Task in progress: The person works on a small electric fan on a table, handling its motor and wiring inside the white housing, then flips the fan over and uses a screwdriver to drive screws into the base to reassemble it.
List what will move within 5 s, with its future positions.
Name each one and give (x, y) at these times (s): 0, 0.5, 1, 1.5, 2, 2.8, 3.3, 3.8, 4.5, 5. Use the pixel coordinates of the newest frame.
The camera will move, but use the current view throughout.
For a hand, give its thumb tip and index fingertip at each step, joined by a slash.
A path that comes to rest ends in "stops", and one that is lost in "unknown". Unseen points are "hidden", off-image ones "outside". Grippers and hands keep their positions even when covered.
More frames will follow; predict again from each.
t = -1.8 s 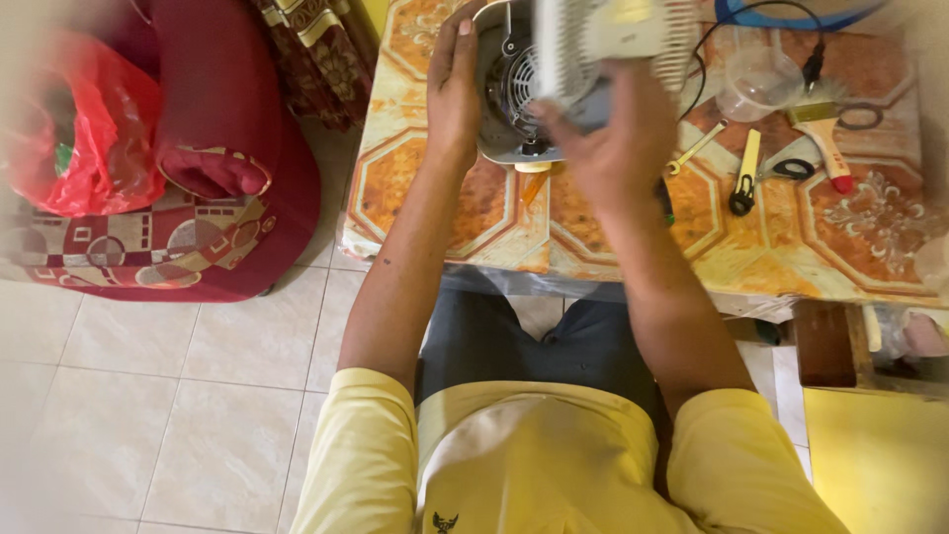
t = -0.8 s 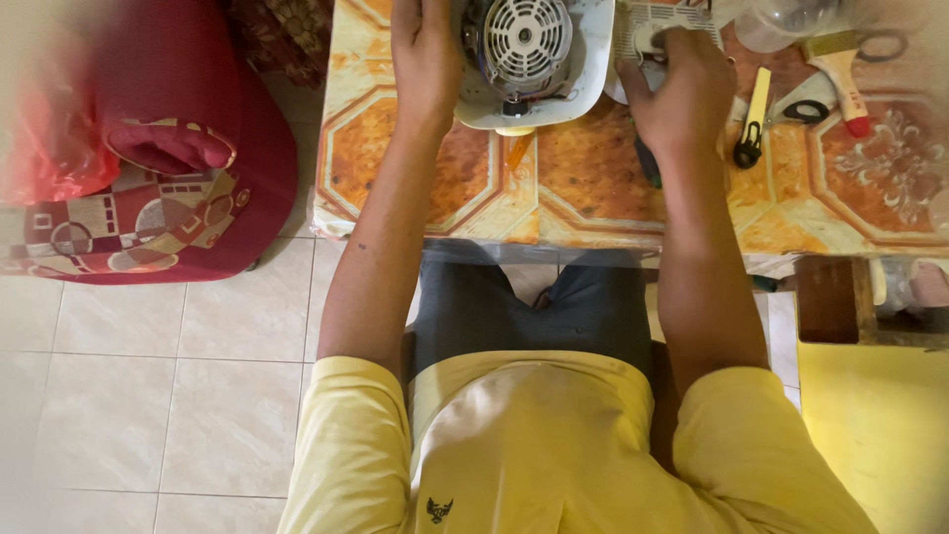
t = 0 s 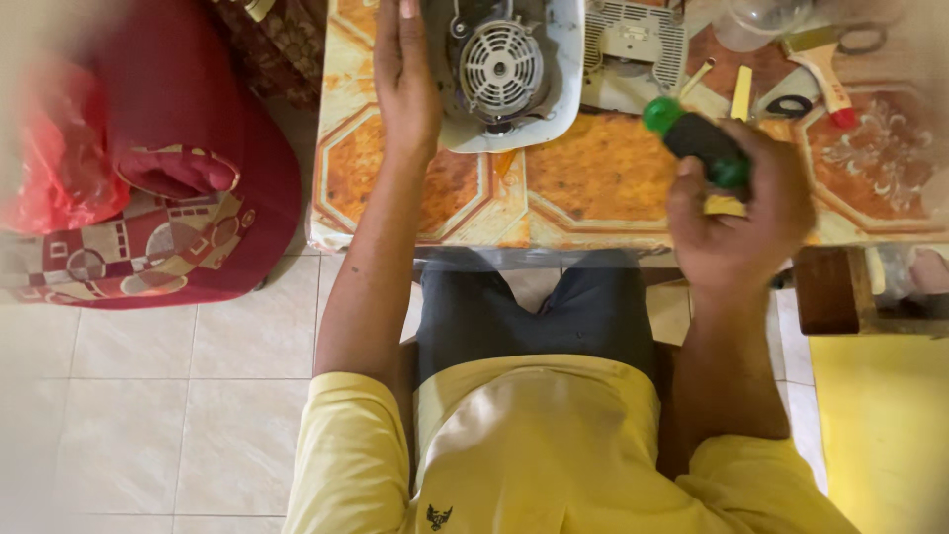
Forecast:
white plastic housing with motor: (504, 68) (507, 75) (519, 67) (518, 63) (518, 55) (515, 56) (516, 57) (513, 57) (511, 56) (508, 51)
green and black screwdriver: (694, 139) (691, 170) (657, 183) (563, 133) (553, 121) (552, 122) (556, 121) (554, 122) (540, 114) (550, 109)
left hand: (408, 11)/outside (410, 18)/outside (420, 18)/(435, 16) (424, 18)/(435, 28) (420, 11)/(429, 15) (419, 9)/(432, 16) (418, 8)/(433, 14) (413, 9)/(428, 9) (411, 8)/(424, 4) (408, 6)/outside
right hand: (691, 162)/(727, 134) (673, 195)/(712, 157) (651, 204)/(692, 163) (567, 154)/(588, 116) (557, 144)/(578, 105) (557, 144)/(575, 103) (557, 142)/(576, 100) (557, 144)/(573, 99) (548, 140)/(565, 96) (551, 130)/(579, 99)

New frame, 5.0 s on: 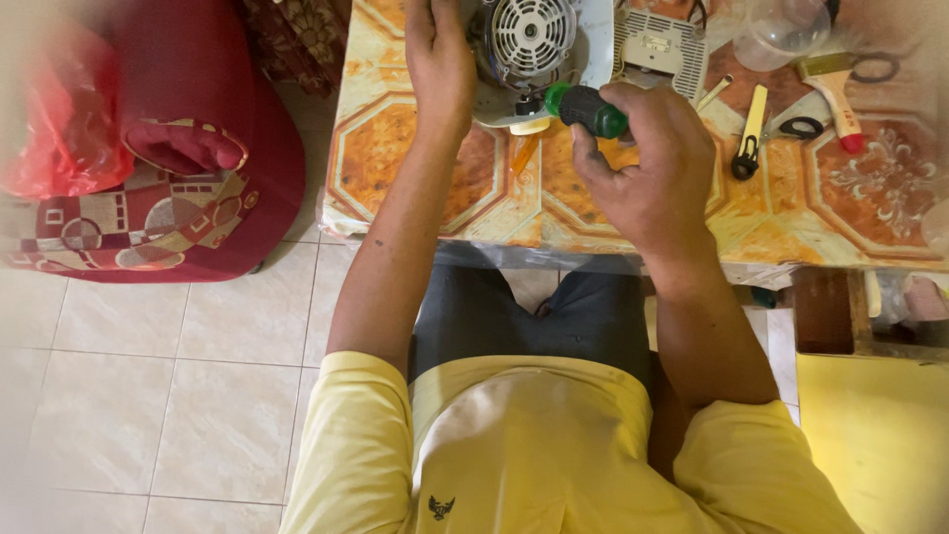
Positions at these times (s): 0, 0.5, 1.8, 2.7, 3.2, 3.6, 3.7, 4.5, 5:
green and black screwdriver: (581, 107) (588, 118) (561, 99) (544, 97) (562, 92) (575, 106) (580, 111) (699, 67) (667, 51)
right hand: (577, 128)/(608, 100) (585, 141)/(616, 109) (583, 132)/(581, 57) (535, 121)/(563, 89) (540, 92)/(593, 103) (556, 105)/(608, 114) (560, 114)/(609, 116) (680, 78)/(745, 53) (651, 77)/(699, 40)

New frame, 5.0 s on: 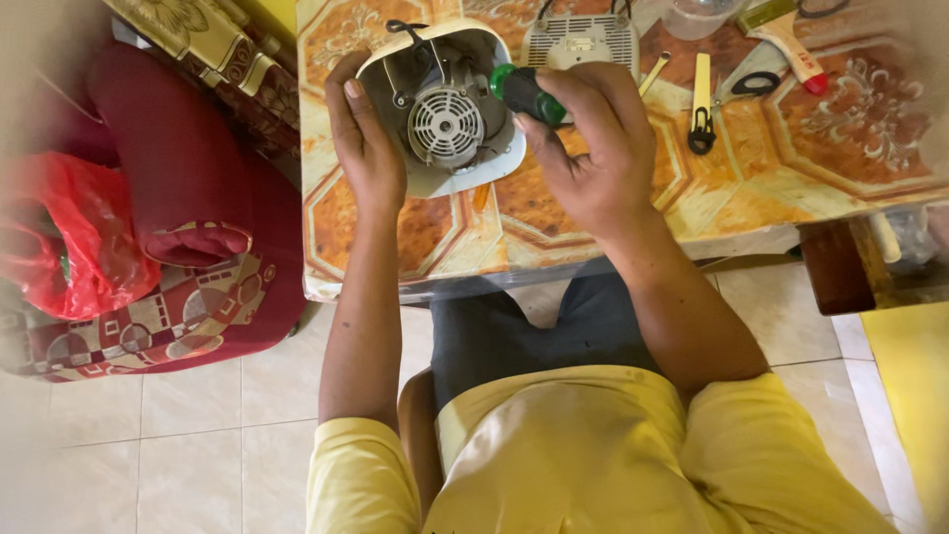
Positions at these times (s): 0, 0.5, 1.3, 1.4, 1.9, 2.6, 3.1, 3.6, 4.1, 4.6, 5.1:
white plastic housing with motor: (442, 110) (442, 104) (447, 100) (448, 100) (450, 99) (450, 96) (447, 96) (453, 98) (458, 101) stops
green and black screwdriver: (523, 92) (523, 96) (521, 109) (522, 114) (512, 104) (518, 99) (505, 101) (515, 102) (529, 101) (526, 100) (535, 98)
left hand: (351, 84)/(363, 57) (353, 81)/(365, 54) (361, 79)/(372, 53) (361, 78)/(373, 52) (364, 73)/(376, 48) (365, 76)/(373, 49) (364, 76)/(369, 50) (367, 82)/(373, 55) (375, 82)/(380, 55) stops
right hand: (522, 116)/(546, 76) (524, 122)/(548, 83) (530, 148)/(531, 103) (532, 154)/(536, 109) (520, 140)/(528, 103) (503, 116)/(539, 88) (503, 130)/(525, 93) (522, 132)/(541, 93) (529, 119)/(564, 96) (536, 131)/(555, 95) (539, 122)/(575, 97)

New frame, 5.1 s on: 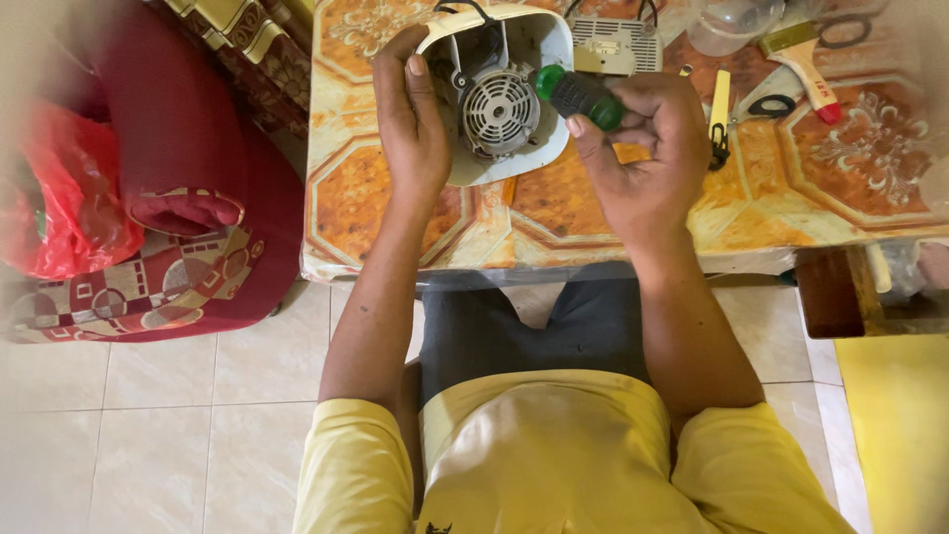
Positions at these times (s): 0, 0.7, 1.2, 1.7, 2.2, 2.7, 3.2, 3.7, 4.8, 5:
white plastic housing with motor: (495, 93) (493, 90) (502, 97) (490, 106) (474, 108) (460, 104) (468, 108) stops
green and black screwdriver: (575, 95) (565, 91) (586, 97) (600, 198) (453, 156) (424, 135) (435, 131) (435, 133) (441, 136) (442, 135)
left hand: (413, 59)/(421, 34) (411, 56)/(418, 27) (417, 75)/(428, 37) (413, 86)/(420, 45) (385, 85)/(404, 47) (373, 81)/(393, 44) (375, 86)/(397, 47) (375, 88)/(399, 48) (384, 84)/(406, 49) (385, 83)/(407, 52)
right hand: (577, 119)/(617, 98) (573, 122)/(601, 87) (595, 118)/(629, 109) (625, 257)/(693, 208) (462, 188)/(488, 155) (427, 163)/(448, 131) (437, 159)/(459, 125) (449, 164)/(451, 120) (456, 167)/(453, 128) (458, 165)/(458, 127)

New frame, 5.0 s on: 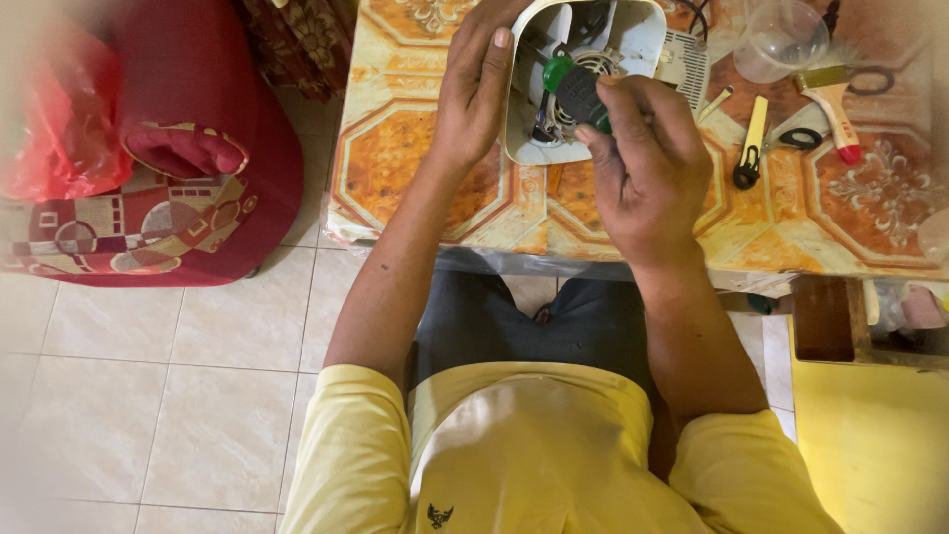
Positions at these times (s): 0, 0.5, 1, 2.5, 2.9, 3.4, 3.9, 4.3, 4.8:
right hand: (578, 125)/(602, 84) (570, 128)/(601, 90) (567, 125)/(598, 85) (579, 120)/(609, 87) (579, 112)/(608, 76) (571, 115)/(603, 83) (553, 109)/(587, 90) (571, 132)/(585, 93) (569, 116)/(592, 86)

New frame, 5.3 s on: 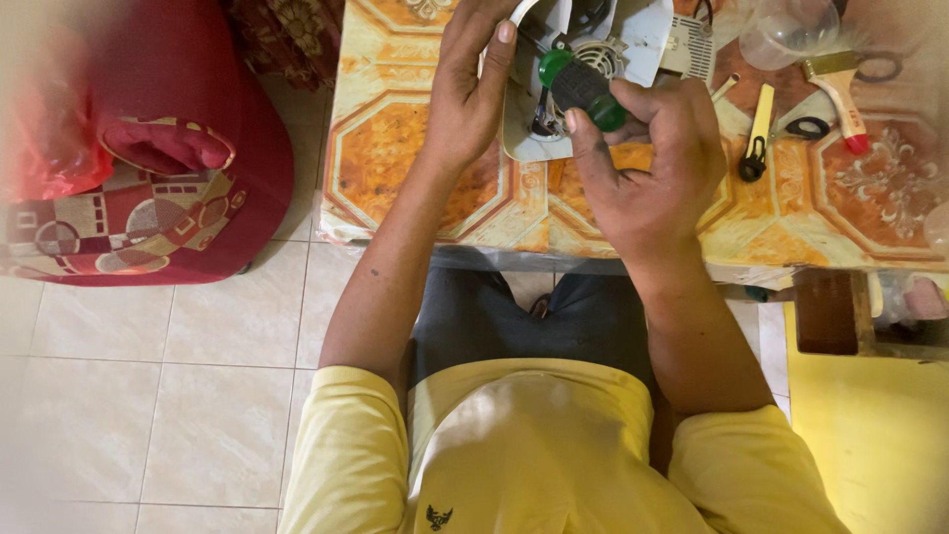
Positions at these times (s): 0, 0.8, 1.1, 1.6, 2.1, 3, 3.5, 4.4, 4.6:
white plastic housing with motor: (584, 74) (582, 80) (577, 82) (624, 71) (627, 87) (601, 76) (583, 78) (580, 84) (604, 88)
white vented base cover: (691, 50) (691, 50) (691, 50) (691, 50) (691, 50) (691, 50) (686, 62) (672, 54) (605, 84)
green and black screwdriver: (577, 86) (576, 92) (565, 98) (626, 142) outside (779, 72) (819, 125) stops
left hand: (508, 30)/outside (507, 38)/(518, 9) (499, 42)/(508, 9) (568, 81)/(559, 19) (564, 80)/(551, 16) (540, 75)/outside (519, 73)/(500, 4) (527, 81)/(516, 8) (527, 79)/(522, 5)
right hand: (573, 113)/(620, 88) (567, 106)/(625, 125) (545, 103)/(605, 102) (602, 161)/(656, 125) outside (750, 127)/(777, 106) (656, 123)/(668, 76) (631, 147)/(674, 100) (597, 186)/(617, 144)

